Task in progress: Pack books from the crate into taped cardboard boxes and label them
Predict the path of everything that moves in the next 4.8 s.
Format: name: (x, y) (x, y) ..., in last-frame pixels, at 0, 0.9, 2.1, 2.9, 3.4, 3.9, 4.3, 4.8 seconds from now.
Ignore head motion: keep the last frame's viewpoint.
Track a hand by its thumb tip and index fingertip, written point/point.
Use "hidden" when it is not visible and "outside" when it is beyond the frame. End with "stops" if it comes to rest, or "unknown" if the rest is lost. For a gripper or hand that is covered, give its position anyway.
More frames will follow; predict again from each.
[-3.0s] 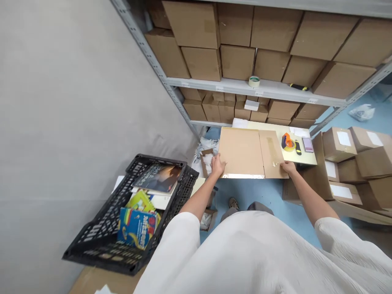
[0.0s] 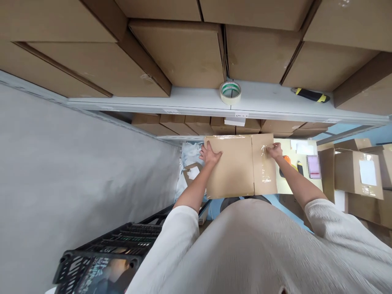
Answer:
brown cardboard box: (240, 166) (244, 176) (250, 186) (263, 182) (274, 201) (271, 199) (271, 200) (267, 194)
left hand: (222, 151)/(208, 141) (209, 165)/(189, 150) (201, 180)/(191, 169) unknown
right hand: (267, 148)/(273, 145) (290, 165)/(300, 156) (311, 174)/(306, 160) (314, 180)/(310, 159) (307, 193)/(309, 168) (309, 192)/(311, 174) (312, 192)/(305, 183) (300, 189)/(302, 183)

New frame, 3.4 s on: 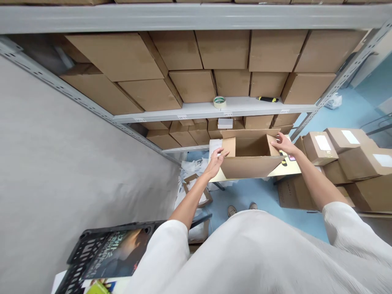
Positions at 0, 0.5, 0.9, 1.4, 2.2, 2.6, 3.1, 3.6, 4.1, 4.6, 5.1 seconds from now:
brown cardboard box: (251, 154) (250, 155) (250, 156) (248, 156) (243, 156) (243, 156) (242, 153) (240, 152) (241, 151) stops
orange and blue tape dispenser: (273, 157) (273, 157) (273, 157) (273, 157) (273, 157) (273, 157) (273, 157) (268, 157) (272, 141) (264, 135) (260, 141)
left hand: (223, 155)/(228, 152) (224, 152)/(222, 147) (225, 152)/(222, 145) (225, 150)/(224, 147) (219, 151)/(216, 147) (230, 152)/(229, 145) (249, 162)/(248, 145) (247, 162)/(246, 145) (248, 161)/(247, 144) stops
right hand: (270, 143)/(271, 133) (271, 143)/(273, 136) (272, 141)/(270, 142) (267, 145)/(270, 144) (259, 144)/(262, 143) (258, 145)/(262, 141) (273, 139)/(272, 140) (264, 157)/(267, 157) (274, 140)/(275, 141) (266, 127)/(261, 129) (259, 143)/(256, 136)

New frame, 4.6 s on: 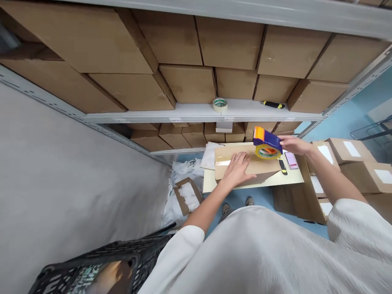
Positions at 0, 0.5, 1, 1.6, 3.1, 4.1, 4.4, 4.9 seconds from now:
brown cardboard box: (246, 163) (246, 164) (247, 166) (247, 166) (247, 166) (251, 167) (252, 166) (254, 164)
orange and blue tape dispenser: (267, 144) (263, 151) (260, 150) (260, 150) (248, 152) (251, 154) stops
left hand: (256, 176)/(253, 157) (256, 176)/(253, 158) (239, 147)/(241, 156) (244, 152)/(243, 156) (205, 164)/(203, 167) (211, 160)/(209, 164) (213, 161)/(210, 166) (221, 164)/(220, 170)
right hand: (278, 143)/(270, 143) (269, 161)/(265, 150) (271, 158)/(266, 149) (270, 158)/(267, 149) (259, 158)/(257, 149) (260, 161)/(258, 152) stops

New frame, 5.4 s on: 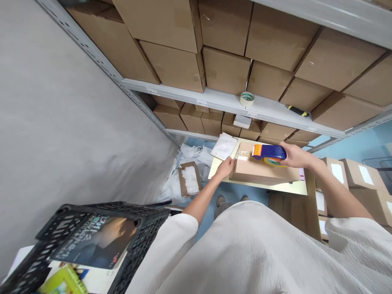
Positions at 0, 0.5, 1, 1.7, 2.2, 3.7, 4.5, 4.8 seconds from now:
orange and blue tape dispenser: (270, 153) (269, 154) (270, 154) (302, 163) (320, 168) (303, 166) (282, 166) (279, 164)
left hand: (234, 159)/(231, 163) (238, 154)/(238, 150) (255, 169)/(252, 144) (252, 167)/(250, 146) (250, 165)/(250, 146) (250, 169)/(251, 149) stops

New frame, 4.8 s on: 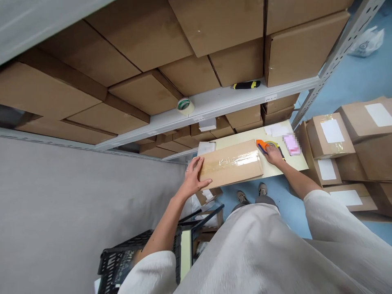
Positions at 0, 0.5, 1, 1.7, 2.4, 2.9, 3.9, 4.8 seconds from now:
brown cardboard box: (230, 164) (231, 164) (226, 166) (220, 164) (231, 160) (227, 160) (221, 162) (224, 167)
orange and blue tape dispenser: (265, 148) (264, 148) (257, 154) (257, 154) (257, 154) (257, 154) hidden hidden
left hand: (211, 180)/(204, 158) (210, 179)/(203, 158) (200, 162)/(200, 158) (191, 170)/(190, 168) (211, 164)/(205, 157) (197, 160)/(195, 154) (185, 162)/(188, 155) (209, 191)/(208, 169)
right hand: (266, 154)/(266, 150) (265, 152)/(265, 150) (248, 152)/(251, 136) (247, 163)/(254, 154) (252, 154)/(255, 152) (255, 147)/(257, 141) (256, 147)/(257, 143) (251, 155)/(247, 140)

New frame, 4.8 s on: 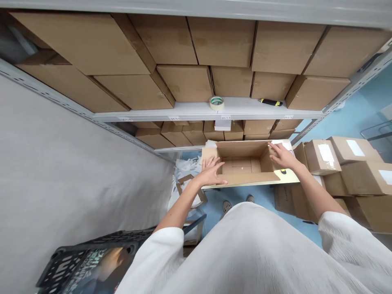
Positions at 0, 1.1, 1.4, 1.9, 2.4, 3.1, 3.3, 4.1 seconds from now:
brown cardboard box: (244, 163) (244, 157) (244, 157) (245, 156) (245, 153) stops
white padding sheet: (211, 145) (211, 145) (211, 145) (211, 145) (211, 145) (211, 154) (211, 153) (186, 134)
left hand: (226, 184)/(225, 163) (228, 184)/(225, 157) (228, 183)/(225, 157) (225, 177)/(223, 154) (199, 152)/(197, 150) (204, 159)/(202, 158) (205, 156)/(203, 158) (172, 146)/(166, 146)
right hand: (270, 156)/(268, 143) (257, 144)/(256, 131) (255, 144)/(255, 135) (257, 144)/(257, 135) (259, 144)/(260, 136) stops

